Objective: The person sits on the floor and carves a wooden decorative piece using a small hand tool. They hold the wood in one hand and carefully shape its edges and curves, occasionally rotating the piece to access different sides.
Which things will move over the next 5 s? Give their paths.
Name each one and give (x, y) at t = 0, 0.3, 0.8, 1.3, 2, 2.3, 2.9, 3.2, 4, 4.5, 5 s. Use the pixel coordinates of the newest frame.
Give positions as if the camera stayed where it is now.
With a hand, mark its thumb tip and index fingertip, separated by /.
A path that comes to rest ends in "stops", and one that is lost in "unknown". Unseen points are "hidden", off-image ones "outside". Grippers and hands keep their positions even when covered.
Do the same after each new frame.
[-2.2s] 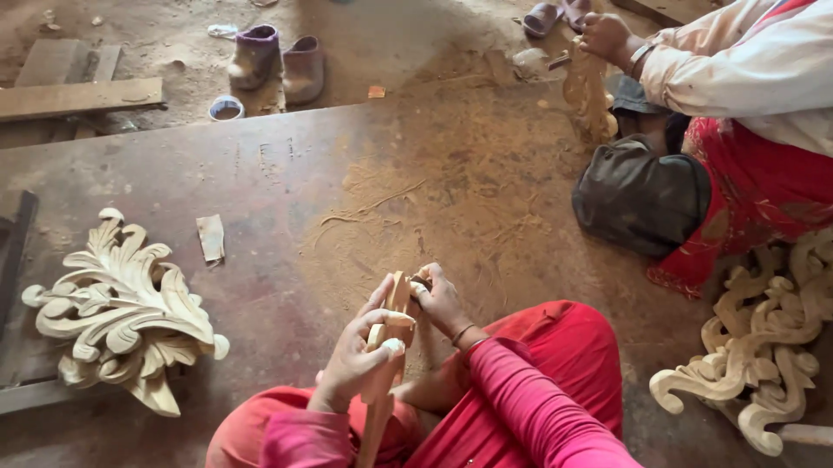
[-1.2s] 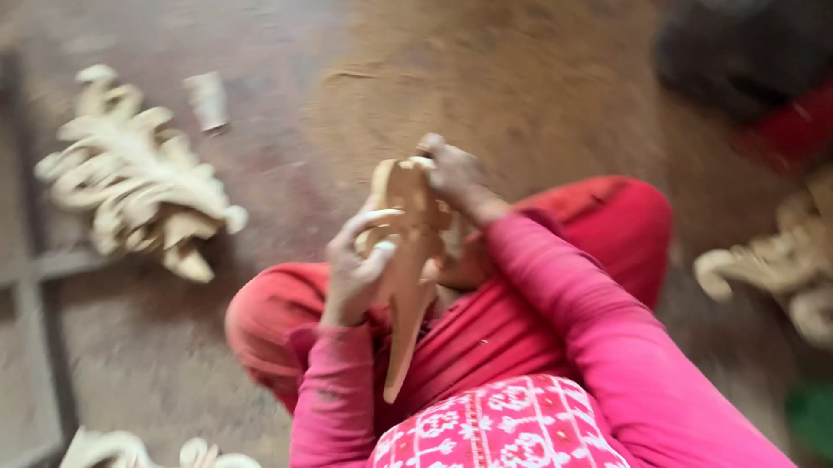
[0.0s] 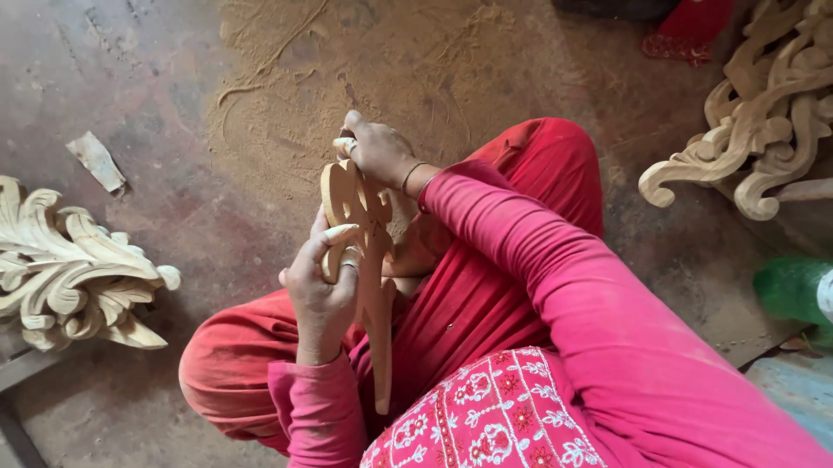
flat carved wooden scroll piece: (366, 257) (365, 255) (365, 258) (352, 258) (369, 249) (373, 251) (359, 217) (374, 212) (367, 228) (367, 239) (362, 231)
wide dark brown sandpaper piece: (346, 138) (346, 142) (343, 140) (347, 148) (357, 137) (363, 142) (353, 120) (369, 131) (366, 133) (365, 133) (360, 117)
left hand: (345, 254)/(345, 230) (347, 255)/(348, 230) (347, 255)/(347, 233) (328, 262)/(325, 236) (362, 251)/(365, 225) (361, 259)/(369, 226) (353, 230)/(358, 204) (373, 232)/(381, 204) (369, 230)/(377, 207) (359, 242)/(367, 219) (375, 230)/(344, 194)
right hand: (346, 147)/(354, 139) (346, 148)/(352, 138) (334, 131)/(342, 123) (344, 157)/(356, 147) (353, 136)/(360, 134) (357, 150)/(362, 141) (349, 128)/(357, 120) (363, 143)/(356, 137) (358, 142)/(351, 128) (360, 128)/(367, 127) (355, 117)/(356, 111)

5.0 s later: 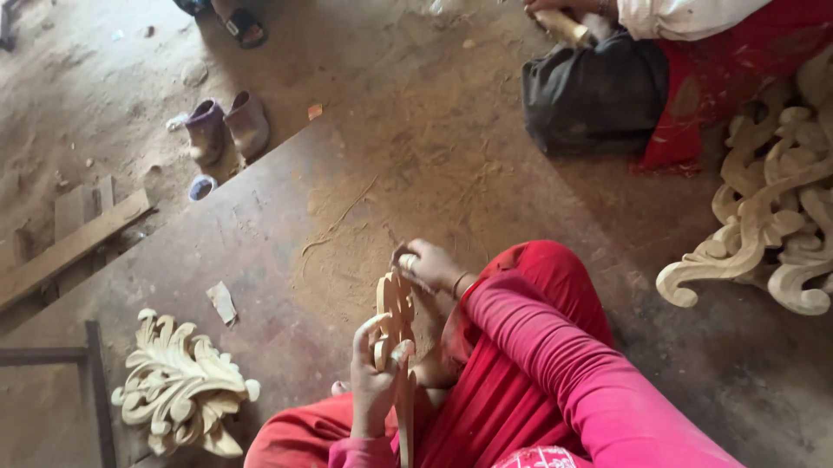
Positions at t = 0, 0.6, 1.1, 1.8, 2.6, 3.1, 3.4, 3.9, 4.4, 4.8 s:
wide dark brown sandpaper piece: (400, 255) (403, 263) (401, 264) (397, 263) (392, 264) (393, 257) (392, 267) (390, 261) (381, 269) (388, 278)
left hand: (409, 347)/(383, 317) (415, 350)/(372, 295) (406, 353)/(389, 303) (403, 341)/(387, 310) (390, 346)/(368, 312) (401, 345)/(391, 317) (390, 344)/(377, 318) (396, 347)/(384, 315) (390, 361)/(364, 323) (384, 364)/(364, 335)
right hand: (395, 256)/(397, 251) (397, 269)/(406, 267) (401, 265)/(402, 262) (394, 266)/(397, 262) (388, 270)/(391, 263) (390, 261)/(395, 257) (384, 271)/(389, 268) (386, 265)/(383, 261) (381, 267)/(390, 265) (390, 286)/(390, 285)

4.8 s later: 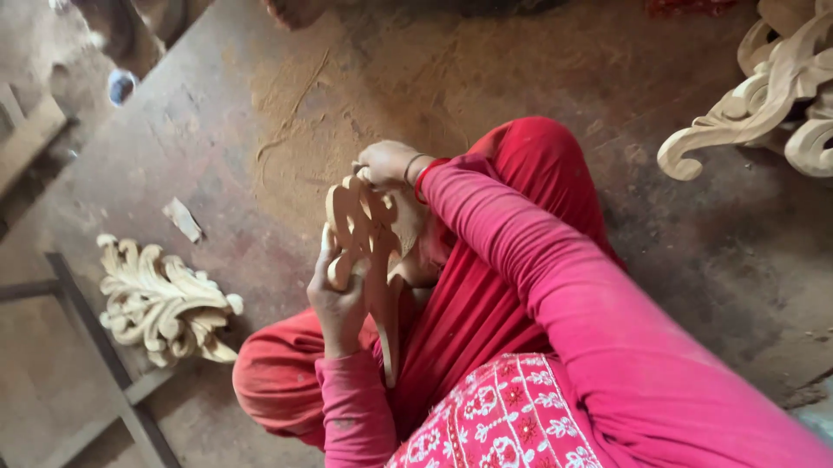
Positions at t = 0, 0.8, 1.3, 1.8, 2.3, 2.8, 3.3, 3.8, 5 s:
flat carved wooden scroll piece: (368, 254) (368, 258) (363, 258) (343, 255) (351, 247) (359, 248) (359, 239) (354, 230) (362, 230)
wide dark brown sandpaper piece: (358, 169) (342, 169) (346, 175) (350, 160) (357, 156) (343, 165) (353, 157) (555, 70) (607, 126)
narrow folded sandpaper piece: hidden hidden hidden (606, 196) (606, 196) hidden hidden hidden (368, 142)
left hand: (362, 261)/(336, 234) (364, 275)/(352, 264) (350, 279)/(335, 264) (317, 264)/(301, 248) (338, 269)/(315, 247) (355, 271)/(342, 251) (356, 259)/(342, 238) (341, 256)/(325, 230) (351, 246)/(336, 226)
right hand: (361, 178)/(362, 177) (355, 172)/(348, 167) (345, 187)/(338, 177) (340, 163)/(342, 160) (357, 153)/(365, 154) (347, 176)/(345, 166) (341, 163)/(340, 155) (534, 67)/(554, 60) (374, 150)/(375, 147)

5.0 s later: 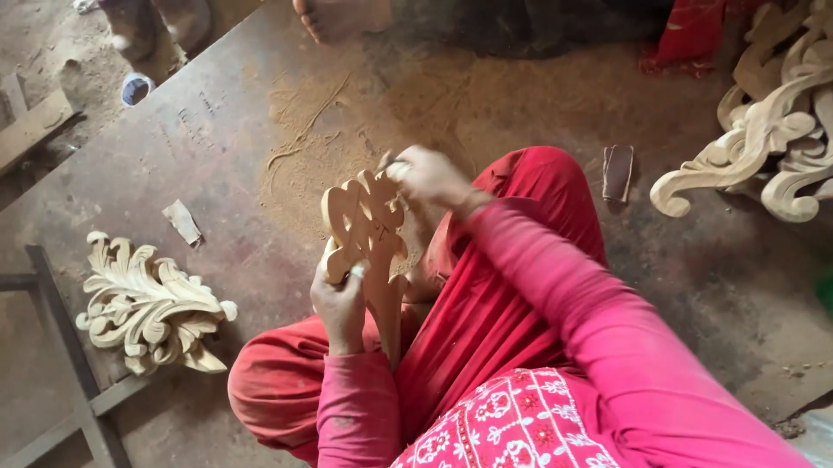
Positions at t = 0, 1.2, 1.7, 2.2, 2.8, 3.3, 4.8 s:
flat carved wooden scroll piece: (371, 247) (383, 248) (368, 245) (375, 228) (375, 227) (384, 212) (384, 230)
narrow folded sandpaper piece: (387, 162) (368, 165) (359, 174) (367, 161) (363, 164) (367, 161) (373, 154)
left hand: (359, 262)/(346, 241) (382, 264)/(375, 247) (361, 268)/(349, 246) (381, 255)/(371, 232) (381, 250)/(371, 223) (392, 238)/(377, 209) (391, 256)/(374, 225)
right hand: (389, 171)/(390, 169) (374, 169)/(382, 168) (366, 180)/(370, 173) (378, 157)/(380, 160) (368, 165)/(371, 159) (375, 154)/(385, 152) (381, 155)/(384, 156)

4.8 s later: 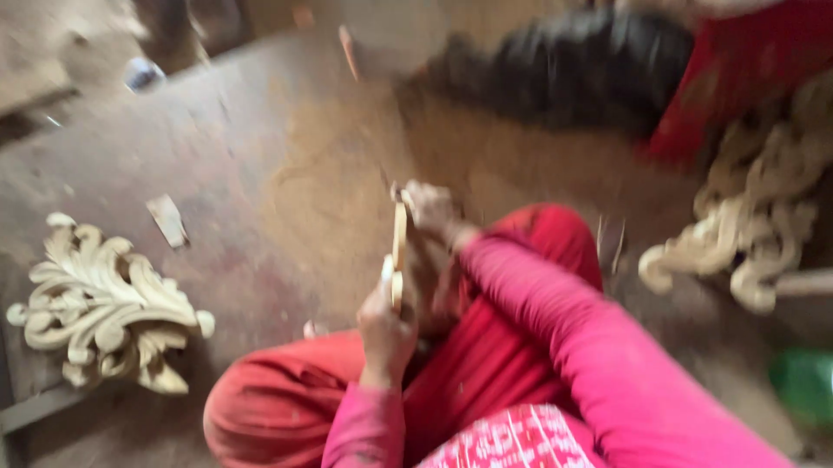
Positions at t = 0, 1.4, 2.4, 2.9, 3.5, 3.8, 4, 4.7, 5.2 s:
flat carved wooden scroll piece: (400, 266) (384, 283) (373, 245) (374, 249) (384, 258) (390, 258) (391, 259) (377, 251) (372, 264)
narrow folded sandpaper piece: (397, 191) (381, 214) (377, 175) (371, 181) (374, 192) (379, 192) (383, 193) (488, 164) (613, 315)
left hand: (402, 292)/(391, 260) (374, 304)/(364, 281) (374, 266)/(370, 242) (382, 265)/(357, 231) (389, 267)/(371, 235) (395, 266)/(379, 234) (396, 268)/(383, 236) (366, 262)/(371, 261) (365, 280)/(349, 254)
right hand: (399, 193)/(402, 194) (380, 229)/(382, 227) (368, 176)/(368, 173) (360, 189)/(358, 188) (369, 185)/(365, 196) (378, 186)/(368, 197) (373, 183)/(370, 196) (474, 147)/(470, 155) (592, 257)/(600, 252)

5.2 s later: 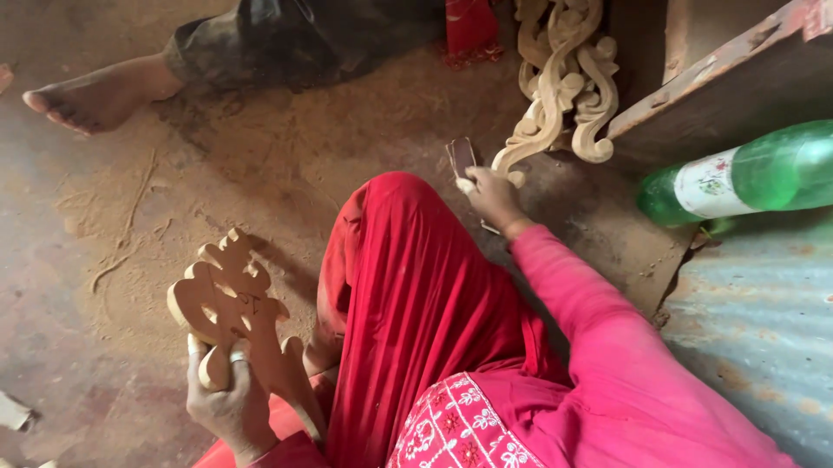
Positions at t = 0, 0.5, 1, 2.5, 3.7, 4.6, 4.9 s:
flat carved wooden scroll piece: (238, 319) (238, 317) (240, 321) (248, 320) (238, 303) (242, 290) (244, 290)
wide dark brown sandpaper piece: (462, 159) (453, 160) (236, 242) (226, 235) (202, 225) (171, 226) (180, 222)
left hand: (238, 340)/(206, 324) (232, 339)/(194, 324) (234, 342)/(194, 327) (233, 343)/(199, 327) (238, 326)/(200, 306) (257, 301)/(215, 280) (258, 299)/(221, 282)
right hand: (457, 177)/(463, 167) (444, 139)/(457, 130) (209, 221)/(204, 205) (204, 211)/(199, 208) (198, 212)/(218, 211) (169, 233)/(182, 234) (181, 233)/(193, 235)

